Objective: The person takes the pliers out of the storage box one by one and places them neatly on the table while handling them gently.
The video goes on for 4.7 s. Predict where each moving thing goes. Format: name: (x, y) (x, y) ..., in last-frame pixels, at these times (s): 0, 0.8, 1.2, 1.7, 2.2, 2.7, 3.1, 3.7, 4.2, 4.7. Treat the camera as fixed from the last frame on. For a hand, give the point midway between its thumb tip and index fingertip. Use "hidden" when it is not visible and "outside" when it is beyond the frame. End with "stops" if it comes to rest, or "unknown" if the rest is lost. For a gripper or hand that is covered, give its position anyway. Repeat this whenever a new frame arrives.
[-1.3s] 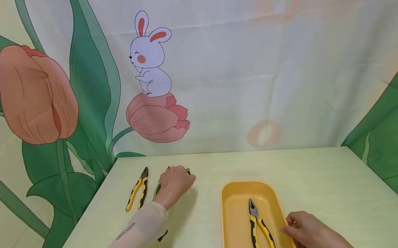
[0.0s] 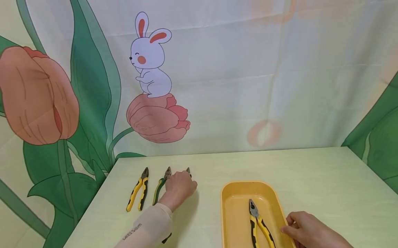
left hand: (186, 178) (188, 184) (188, 183) (188, 181) (189, 181) (189, 181) (188, 181) (189, 183) (194, 182) (202, 187)

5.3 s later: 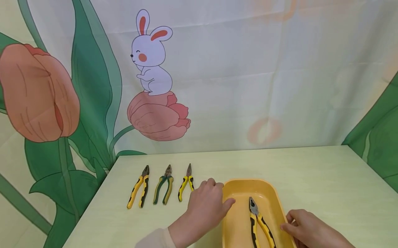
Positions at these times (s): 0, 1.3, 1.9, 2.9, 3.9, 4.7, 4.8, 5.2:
yellow and black combination pliers: (256, 218) (256, 218) (257, 216) (259, 219) (256, 214) (249, 207) (249, 205) (243, 195)
left hand: (220, 190) (253, 222) (258, 231) (245, 230) (245, 214) (238, 207) (237, 206) (228, 200)

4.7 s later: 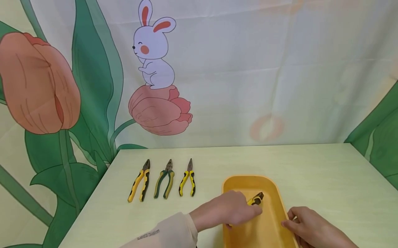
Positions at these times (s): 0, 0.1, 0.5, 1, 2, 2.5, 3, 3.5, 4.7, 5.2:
yellow and black combination pliers: (251, 203) (250, 201) (244, 191) (232, 180) (208, 163) (202, 164) (203, 168) (207, 168) (210, 172) (211, 172)
left hand: (239, 203) (238, 202) (230, 196) (218, 186) (198, 169) (194, 169) (199, 170) (203, 169) (208, 175) (207, 176)

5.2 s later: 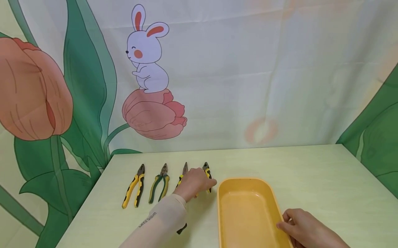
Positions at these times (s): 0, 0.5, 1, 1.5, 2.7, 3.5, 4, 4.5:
left hand: (203, 179) (203, 181) (204, 183) (205, 185) stops

